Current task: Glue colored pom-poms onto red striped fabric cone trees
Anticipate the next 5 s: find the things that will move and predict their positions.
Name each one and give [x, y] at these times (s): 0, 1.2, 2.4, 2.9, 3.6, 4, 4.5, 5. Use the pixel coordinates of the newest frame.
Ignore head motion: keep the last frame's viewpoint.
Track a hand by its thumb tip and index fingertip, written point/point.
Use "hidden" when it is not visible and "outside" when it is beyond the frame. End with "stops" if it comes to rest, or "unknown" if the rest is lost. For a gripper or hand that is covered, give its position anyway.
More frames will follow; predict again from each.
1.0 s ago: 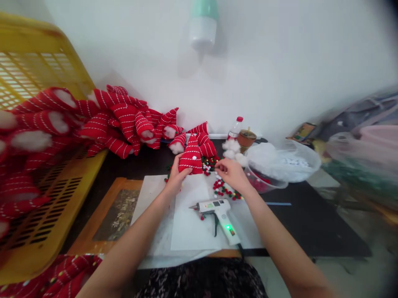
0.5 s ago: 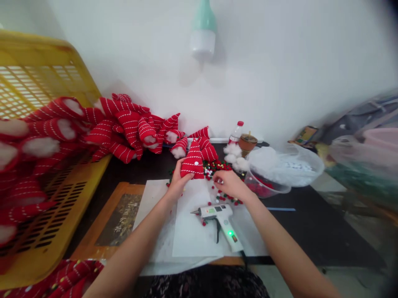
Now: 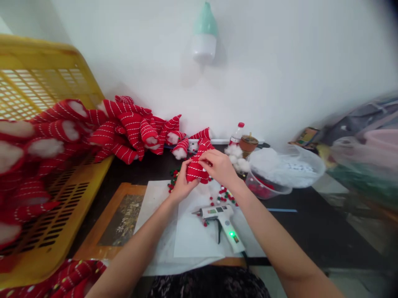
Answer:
left hand: [200, 179]/[193, 162] [198, 177]/[191, 162] [197, 176]/[190, 162] [201, 179]/[194, 163] [194, 173]/[188, 161] [197, 177]/[191, 163] stops
right hand: [201, 160]/[199, 163] [211, 159]/[210, 159] [212, 158]/[210, 157] [207, 153]/[202, 154] [231, 178]/[225, 179] [211, 159]/[210, 159] [217, 153]/[212, 151] [226, 180]/[222, 182]

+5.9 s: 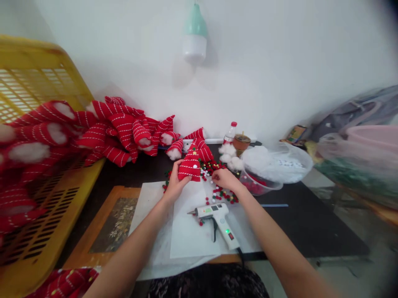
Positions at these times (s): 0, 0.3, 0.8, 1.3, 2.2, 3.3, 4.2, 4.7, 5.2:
red striped cone tree with pom-poms: [190, 164] [191, 165] [192, 166] [189, 164] [193, 167] [194, 166] [186, 161] [105, 250] outside
small yellow pom-pom: hidden hidden hidden [227, 163] [202, 169] [204, 168] hidden hidden hidden
left hand: [191, 176]/[184, 162] [190, 176]/[184, 163] [191, 177]/[186, 160] [189, 174]/[183, 160] [194, 179]/[188, 163] [192, 178]/[186, 160] [186, 174]/[179, 156] [111, 286]/[85, 256] outside
right hand: [216, 181]/[212, 182] [212, 171]/[210, 171] [202, 169]/[202, 169] [229, 164]/[224, 165] [206, 170]/[202, 170] [205, 167]/[209, 170] [223, 162]/[218, 163] [223, 171]/[223, 173] [211, 175]/[210, 177]

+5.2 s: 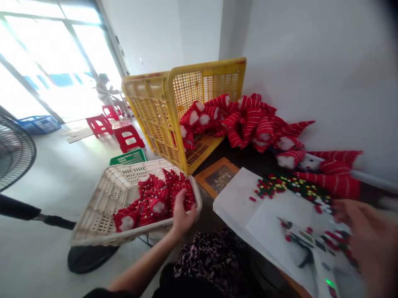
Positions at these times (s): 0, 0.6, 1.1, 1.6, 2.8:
red striped fabric cone: hidden hidden hidden [324, 176] [303, 174]
white hot glue gun: [316, 251] [316, 251] [316, 251] [316, 251] [396, 249]
left hand: [192, 201]/[185, 188] [284, 177]/[287, 178] unknown
right hand: [348, 201]/[341, 204] [305, 205]/[302, 201] [326, 199]/[332, 217] [333, 194]/[332, 180] [356, 245]/[350, 245]

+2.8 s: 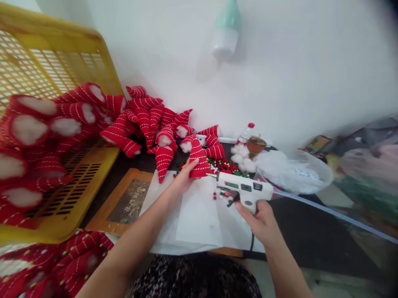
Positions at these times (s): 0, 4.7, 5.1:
white hot glue gun: [246, 190] [236, 188] [251, 189]
right hand: [235, 202]/[233, 202] [229, 195]/[223, 195] [239, 197]/[233, 195]

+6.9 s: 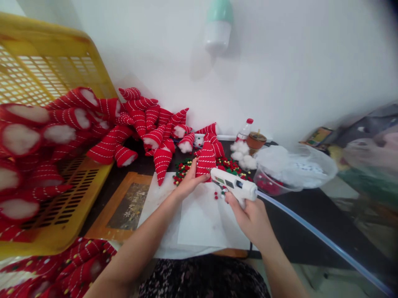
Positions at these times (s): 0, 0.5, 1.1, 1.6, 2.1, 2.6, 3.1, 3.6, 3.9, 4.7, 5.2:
white hot glue gun: [236, 185] [235, 184] [247, 184] [241, 181] [241, 182] [245, 183] [250, 181] stops
right hand: [228, 194]/[223, 192] [228, 194]/[224, 190] [236, 192]/[230, 192] [232, 190]/[228, 191] [232, 190]/[228, 193] [236, 192]/[233, 188] [240, 189]/[234, 198] [239, 189]/[235, 202] [240, 191]/[235, 195] stops

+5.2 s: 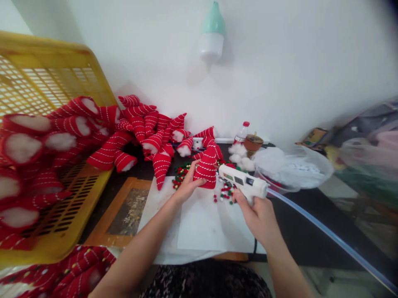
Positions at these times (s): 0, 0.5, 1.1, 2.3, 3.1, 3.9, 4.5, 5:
red striped fabric cone: [206, 169] [208, 170] [209, 171] [201, 163] [201, 162] [204, 163] stops
white hot glue gun: [245, 182] [250, 178] [247, 178] [245, 215] stops
left hand: [206, 181]/[202, 160] [207, 183]/[204, 161] [208, 184]/[205, 162] [199, 173]/[197, 157] [201, 172]/[197, 157] [206, 175]/[199, 158] stops
right hand: [236, 191]/[233, 196] [238, 188]/[234, 193] [237, 187]/[233, 193] [241, 219]/[256, 234] [231, 195]/[228, 198] [213, 174]/[210, 177] [211, 173]/[211, 173] [216, 174]/[209, 173]

